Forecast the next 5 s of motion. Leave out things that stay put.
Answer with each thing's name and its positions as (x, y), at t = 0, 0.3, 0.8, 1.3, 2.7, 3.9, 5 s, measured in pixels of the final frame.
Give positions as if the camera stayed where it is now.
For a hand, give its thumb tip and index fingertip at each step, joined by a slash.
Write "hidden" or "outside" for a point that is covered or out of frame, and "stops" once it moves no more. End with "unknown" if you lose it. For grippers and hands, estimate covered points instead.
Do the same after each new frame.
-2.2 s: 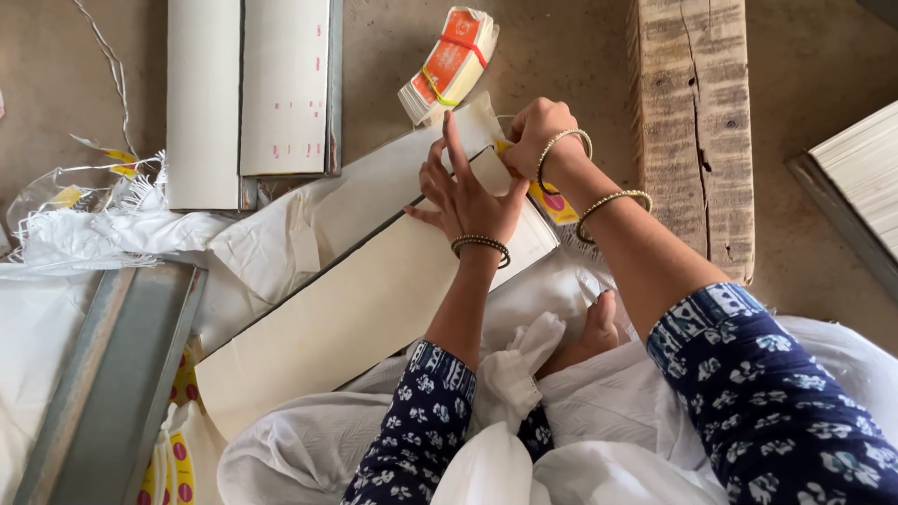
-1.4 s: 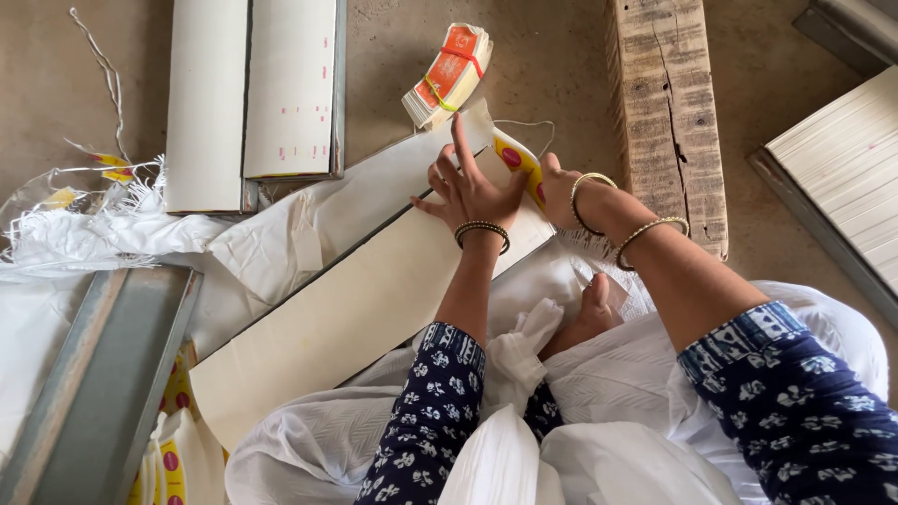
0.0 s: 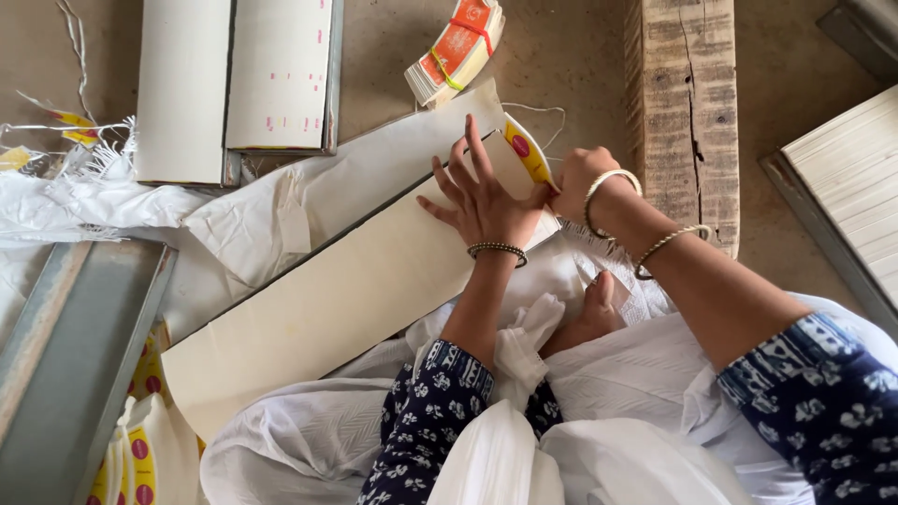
small bunch of yellow printed paper blanks: (530, 157) (536, 156) (544, 160) (538, 166) (546, 162) (542, 172) (541, 167)
left hand: (554, 189)/(464, 120) (552, 189)/(466, 120) (551, 185)/(468, 116) (527, 141)/(439, 70) (523, 143)/(435, 77) stops
right hand: (554, 203)/(569, 196) (562, 213)/(569, 210) (537, 142)/(550, 135) (524, 130)/(536, 136) (558, 193)/(569, 181) (525, 133)/(527, 126) (561, 195)/(564, 188)

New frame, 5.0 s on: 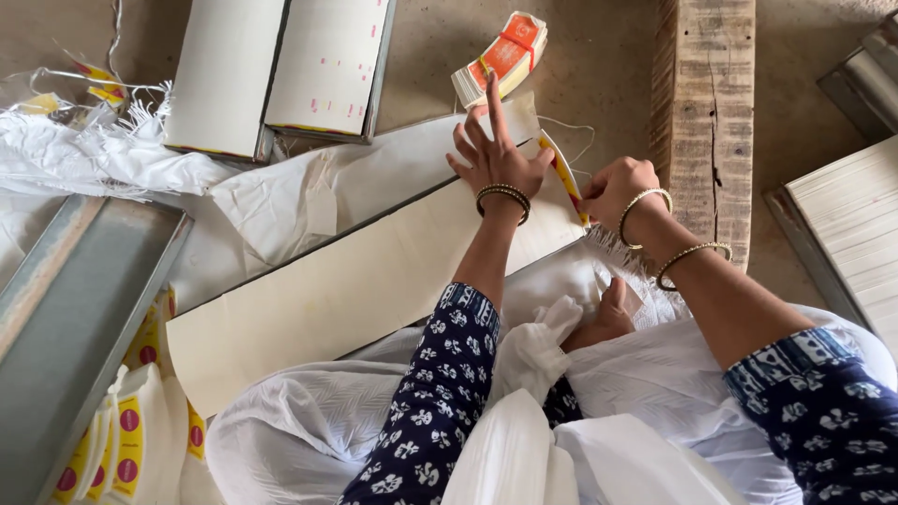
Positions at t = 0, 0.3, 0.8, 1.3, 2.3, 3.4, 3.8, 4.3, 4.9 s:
left hand: (552, 157)/(489, 80) (552, 155)/(490, 81) (557, 159)/(488, 87) (555, 159)/(481, 89) (524, 148)/(486, 97) (515, 154)/(487, 109) (518, 157)/(495, 110) (515, 157)/(493, 111) (508, 156)/(492, 119)
right hand: (581, 206)/(584, 200) (581, 213)/(584, 207) (553, 150)/(560, 148) (551, 153)/(557, 153) (551, 163)/(555, 162) (587, 210)/(588, 206) (586, 213)/(590, 206) (554, 160)/(561, 158) (552, 161)/(559, 160)

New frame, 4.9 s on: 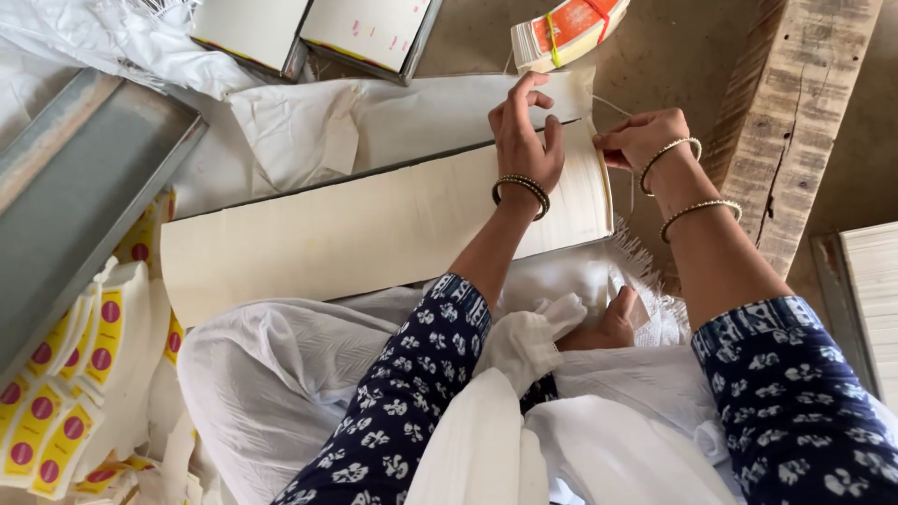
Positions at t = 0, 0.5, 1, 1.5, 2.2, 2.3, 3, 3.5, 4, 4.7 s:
rubber-banded bundle of orange paper blanks: (571, 24) (571, 24) (571, 24) (571, 24) outside (596, 26) (572, 187) (607, 73) (630, 73) (695, 108)
left hand: (551, 123)/(543, 75) (558, 118)/(551, 73) (565, 117)/(562, 80) (565, 113)/(566, 77) outside (577, 19)/outside (567, 210)/(558, 149) (601, 124)/(629, 61) (612, 93)/(647, 39) (664, 176)/(707, 129)
right hand: (598, 139)/(605, 139) (611, 173)/(618, 173) (623, 182)/(624, 180) (644, 238)/(652, 231) (723, 54)/(710, 70) (740, 38)/(689, 31) (798, 110)/(820, 94) outside outside outside

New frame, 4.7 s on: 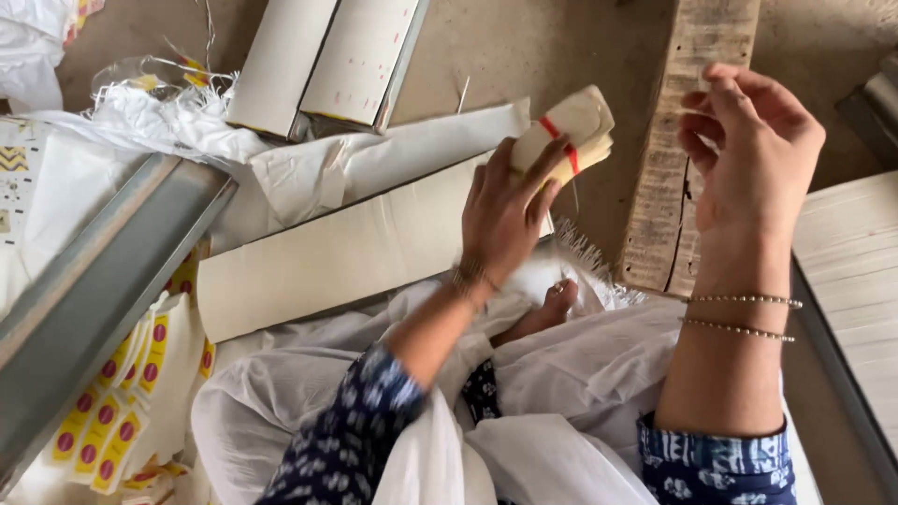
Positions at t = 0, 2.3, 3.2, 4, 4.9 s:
rubber-banded bundle of orange paper blanks: (554, 147) (227, 225) (352, 220) (495, 136) (577, 71)
long metal tray filled with paper blanks: (373, 250) (461, 201) (417, 230) (403, 236) (403, 236)
left hand: (552, 200)/(566, 161) (237, 220)/(205, 196) (356, 224)/(333, 195) (510, 190)/(499, 151) (559, 107)/(561, 68)
right hand: (726, 73)/(716, 76) (589, 151)/(596, 152) (579, 184)/(607, 192) (666, 109)/(663, 105) (666, 66)/(660, 65)

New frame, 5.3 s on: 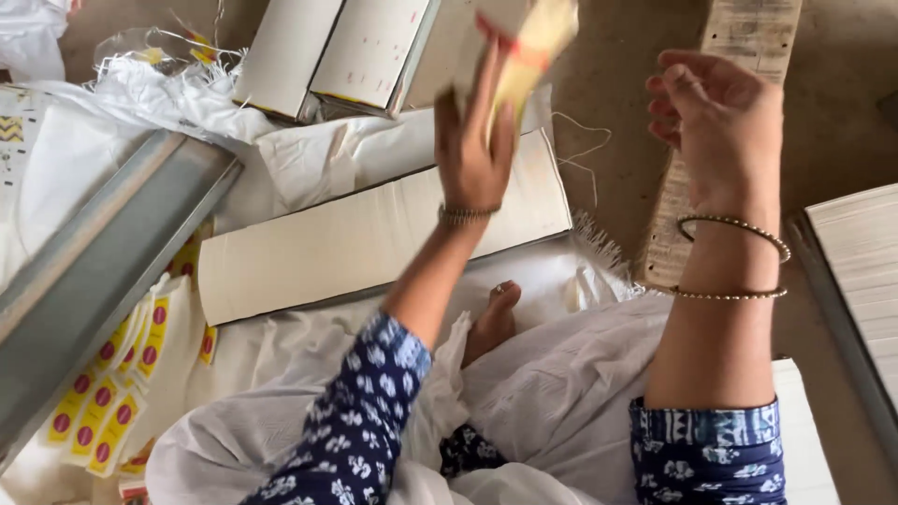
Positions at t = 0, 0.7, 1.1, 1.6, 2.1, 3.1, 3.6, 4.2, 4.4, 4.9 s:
rubber-banded bundle of orange paper blanks: (522, 67) (553, 156) (664, 184) stops
long metal tray filled with paper blanks: (382, 234) (382, 234) (382, 234) (412, 236) (391, 239) (390, 249) (365, 232) (368, 243) (374, 242) (381, 260)
left hand: (533, 94)/(529, 42) (534, 178)/(548, 138) (478, 234)/(481, 204) (234, 277)/(236, 289) (230, 269)/(235, 280) (231, 274)/(235, 290) (180, 301)/(184, 298) (185, 306)/(193, 301) (218, 285)/(215, 288) (230, 291)/(217, 306)
right hand: (678, 65)/(667, 58) (716, 51)/(702, 55) (603, 121)/(590, 127) (608, 160)/(609, 156) (585, 155)/(590, 155) (561, 155)/(588, 159) (555, 172)/(583, 149) (546, 169)/(567, 154) (535, 188)/(558, 176) (540, 209)/(565, 204)

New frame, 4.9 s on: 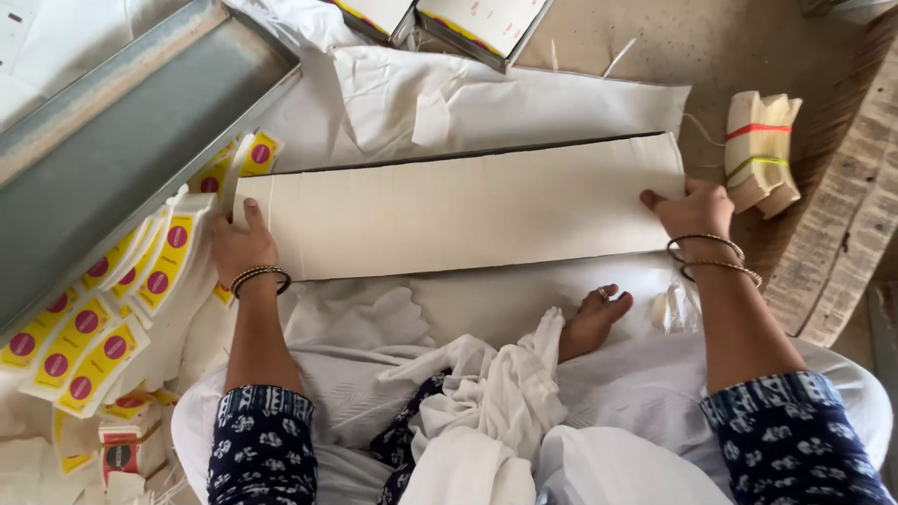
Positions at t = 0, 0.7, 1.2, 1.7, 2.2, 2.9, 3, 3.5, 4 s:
rubber-banded bundle of orange paper blanks: (761, 149) (821, 141) outside outside outside outside outside outside outside
long metal tray filled with paper blanks: (460, 209) (497, 210) stops
left hand: (251, 202)/(224, 215) (496, 208)/(481, 161) (565, 207)/(549, 156) (700, 207)/(641, 138) (716, 203)/(697, 130) (746, 129)/(780, 94) (785, 83)/(821, 36) (766, 152)/(817, 111) (769, 189)/(847, 147)
right hand: (645, 196)/(668, 197) (787, 141)/(844, 120) (803, 124)/(817, 126) (738, 219)/(707, 184) (860, 175)/(861, 148) outside outside outside outside

